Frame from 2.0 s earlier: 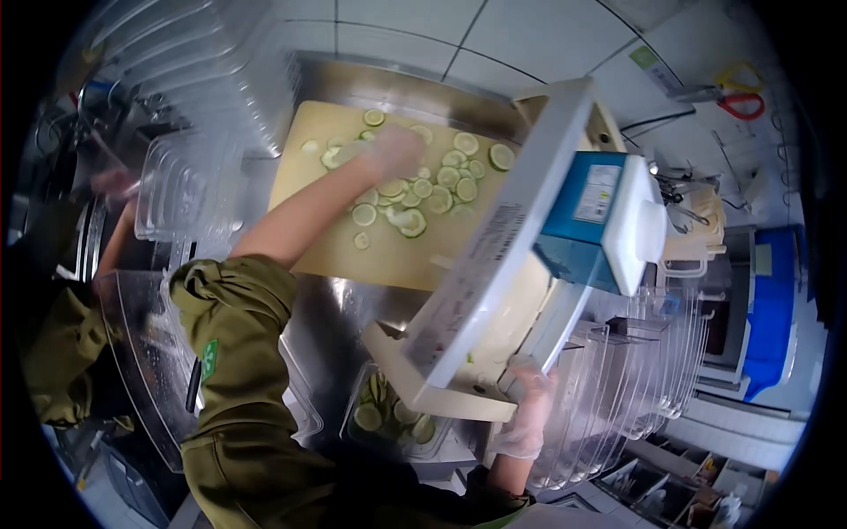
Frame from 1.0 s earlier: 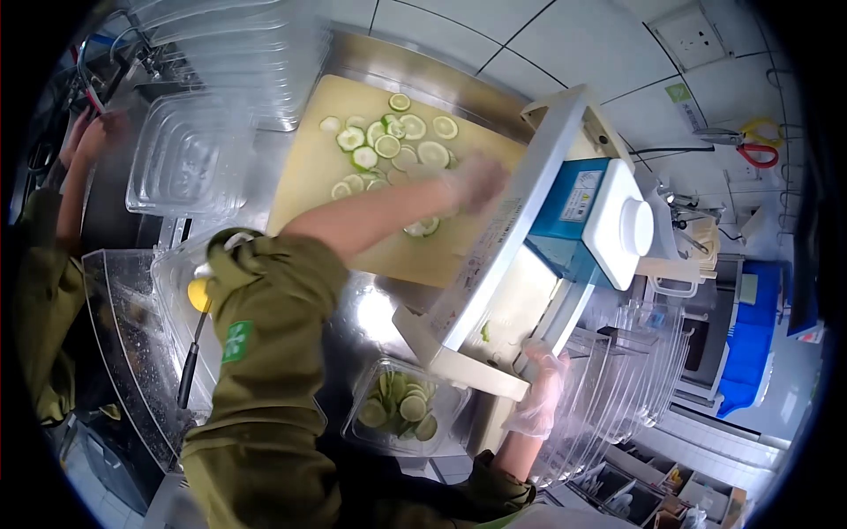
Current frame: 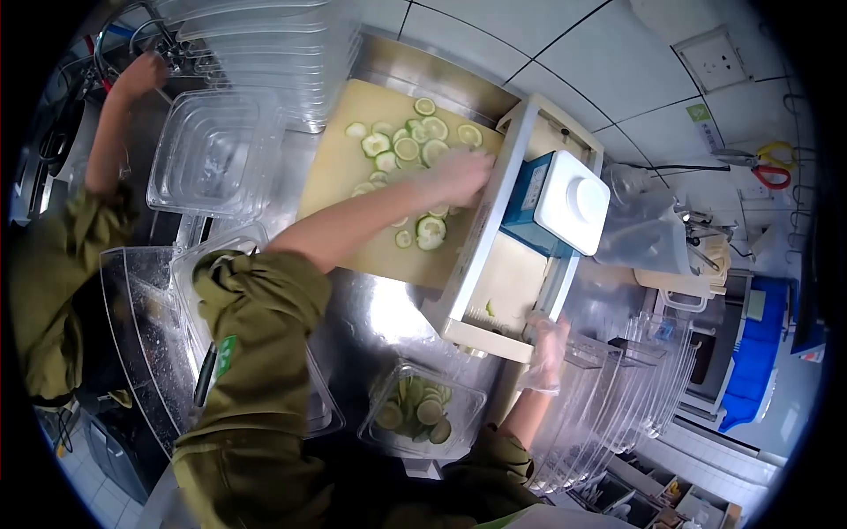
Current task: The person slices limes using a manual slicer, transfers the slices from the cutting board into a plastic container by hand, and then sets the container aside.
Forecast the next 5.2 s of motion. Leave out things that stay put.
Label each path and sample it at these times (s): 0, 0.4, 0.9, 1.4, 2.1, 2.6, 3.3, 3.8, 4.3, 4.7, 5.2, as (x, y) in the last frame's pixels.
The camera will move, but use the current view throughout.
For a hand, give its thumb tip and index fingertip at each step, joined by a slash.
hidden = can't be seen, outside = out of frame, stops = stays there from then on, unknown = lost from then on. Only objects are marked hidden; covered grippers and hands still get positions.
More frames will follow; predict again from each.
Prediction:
square clear container of lime slices: (418, 410) (418, 410) (418, 410) (418, 410) (418, 410) (418, 410) (401, 371) (392, 359) (404, 373) stops
pile of lime slices: (413, 159) (409, 161) (413, 164) (411, 166) (412, 191) (405, 202) (407, 211) (407, 211) (412, 202) (422, 208) (434, 233)
left hand: (481, 191)/(481, 179) (470, 195)/(474, 184) (474, 168)/(483, 137) (465, 164)/(468, 146) (464, 205)/(467, 171) (455, 189)/(454, 170) (431, 405)/(428, 369) (437, 253)/(419, 205) (446, 237)/(448, 218) (423, 172)/(423, 165) (424, 390)/(430, 367)
right hand: (532, 319)/(542, 306) (541, 301)/(541, 292) (534, 312)/(536, 305) (522, 301)/(522, 297) (551, 298)/(559, 285) (559, 311)/(592, 291) (443, 390)/(439, 388) (449, 376)/(443, 376) (466, 393)/(489, 373) (487, 366)/(505, 351) (468, 319)/(487, 304)

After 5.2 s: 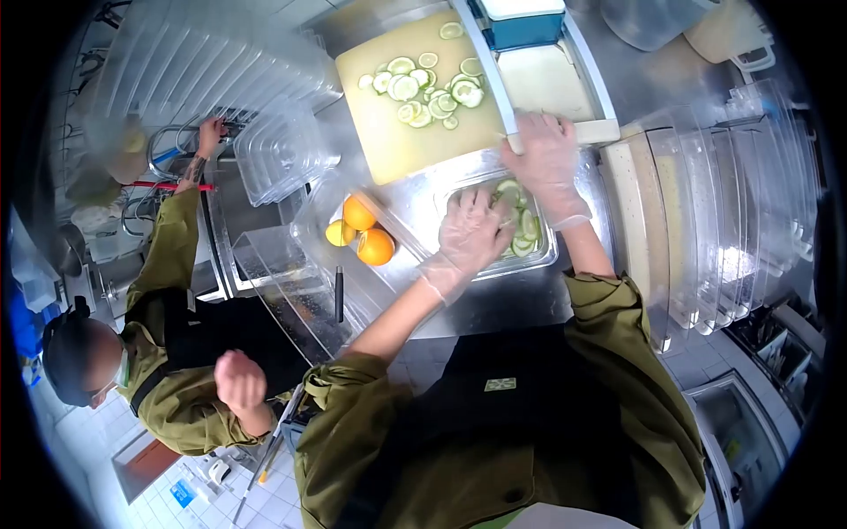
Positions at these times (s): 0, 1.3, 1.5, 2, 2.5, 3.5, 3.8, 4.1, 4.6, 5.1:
pile of lime slices: (423, 91) (409, 89) (401, 81) (403, 87) (403, 87) (423, 100) (433, 104) (435, 100) (468, 139) (501, 223)
left hand: (510, 227)/(506, 203) (468, 87)/(463, 85) (422, 56)/(426, 61) (525, 233)/(525, 207) (454, 22)/(448, 20) (407, 61)/(418, 61) (417, 76)/(427, 77) (419, 76)/(424, 78) (432, 109)/(440, 110) (490, 216)/(493, 198)
right hand: (504, 139)/(514, 119) (507, 135)/(517, 119) (507, 136)/(518, 121) (507, 139)/(519, 124) (508, 136)/(519, 123) (415, 139)/(436, 85) (417, 120)/(438, 73) (416, 110)/(428, 78) (446, 169)/(448, 110) (508, 253)/(514, 198)

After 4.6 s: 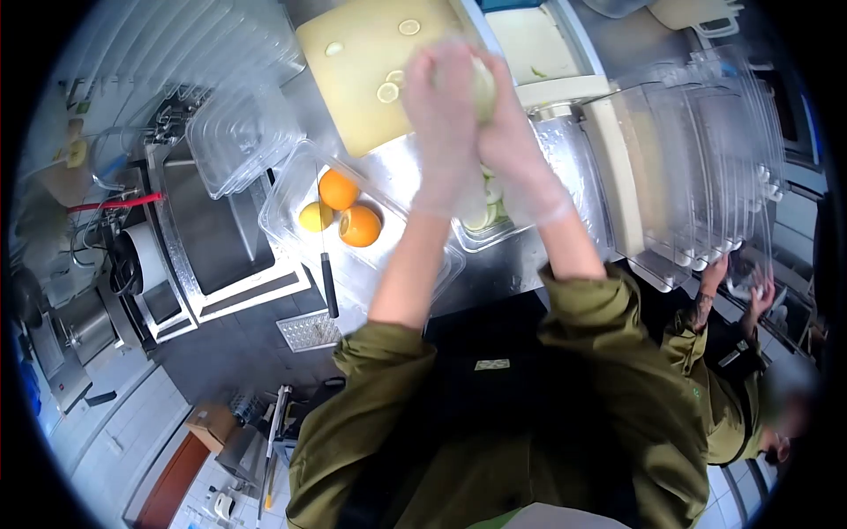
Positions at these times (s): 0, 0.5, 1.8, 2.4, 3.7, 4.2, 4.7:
pile of lime slices: (474, 90) (503, 180) (491, 183) stops
left hand: (457, 48)/(458, 53) (502, 170)/(501, 151) (395, 97)/(404, 79) (489, 193)/(483, 164) (413, 28)/(414, 21) (453, 90)/(451, 88) (440, 32)/(437, 32)
right hand: (461, 118)/(464, 54) (517, 209)/(522, 151) (428, 85)/(428, 82) (509, 150)/(513, 139) (428, 63)/(429, 54) (421, 60)/(424, 58) (509, 195)/(492, 184)

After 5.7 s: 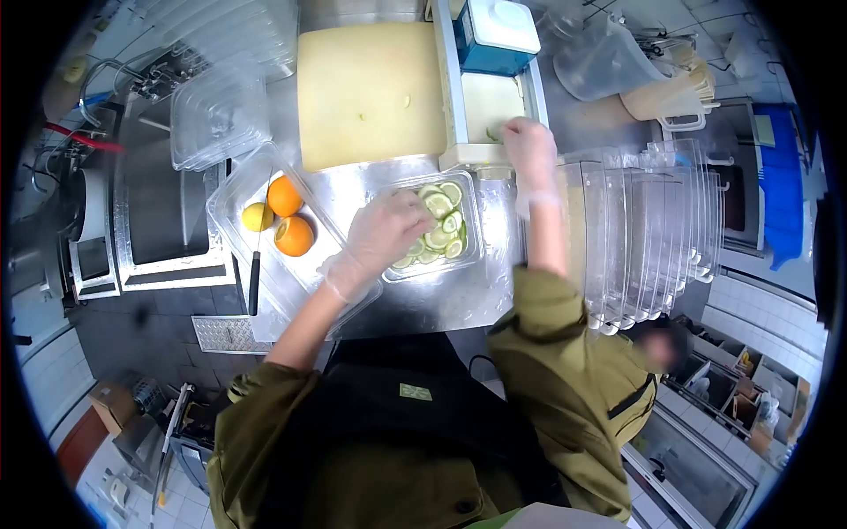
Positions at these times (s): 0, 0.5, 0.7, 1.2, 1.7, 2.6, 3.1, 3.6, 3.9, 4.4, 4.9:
square clear container of lime slices: (426, 226) (426, 226) (426, 226) (426, 226) (426, 226) (426, 226) (426, 226) (426, 226) (426, 226) (417, 211) (385, 212)
pile of lime slices: (431, 224) (431, 224) (431, 224) (431, 224) (431, 224) (431, 224) (431, 224) (431, 224) (431, 224) (418, 209) (387, 210)
clear tray with citrus fruit and knife: (294, 242) (294, 242) (294, 242) (294, 242) (294, 242) (294, 242) (285, 244) (290, 245) (284, 247) (276, 258) (276, 253)
small green lime scrap: (491, 134) hidden hidden hidden hidden hidden hidden (476, 153) (462, 214) hidden hidden
left hand: (424, 219)/(426, 213) (370, 247)/(374, 242) (367, 261)/(371, 255) (361, 273)/(364, 268) (360, 273)/(365, 268) (353, 287)/(356, 282) (309, 322)/(311, 323) (296, 320)/(281, 314) (267, 310)/(265, 305) (250, 304)/(247, 299) (215, 277)/(220, 266)
right hand: (507, 130)/(507, 132) (492, 124)/(496, 117) (492, 119)/(498, 117) (491, 123)/(500, 114) (488, 123)/(494, 115) (497, 120)/(499, 116) (491, 124)/(499, 116) (473, 146)/(479, 141) (458, 214)/(464, 209) (450, 218)/(447, 221) (419, 226)/(413, 229)

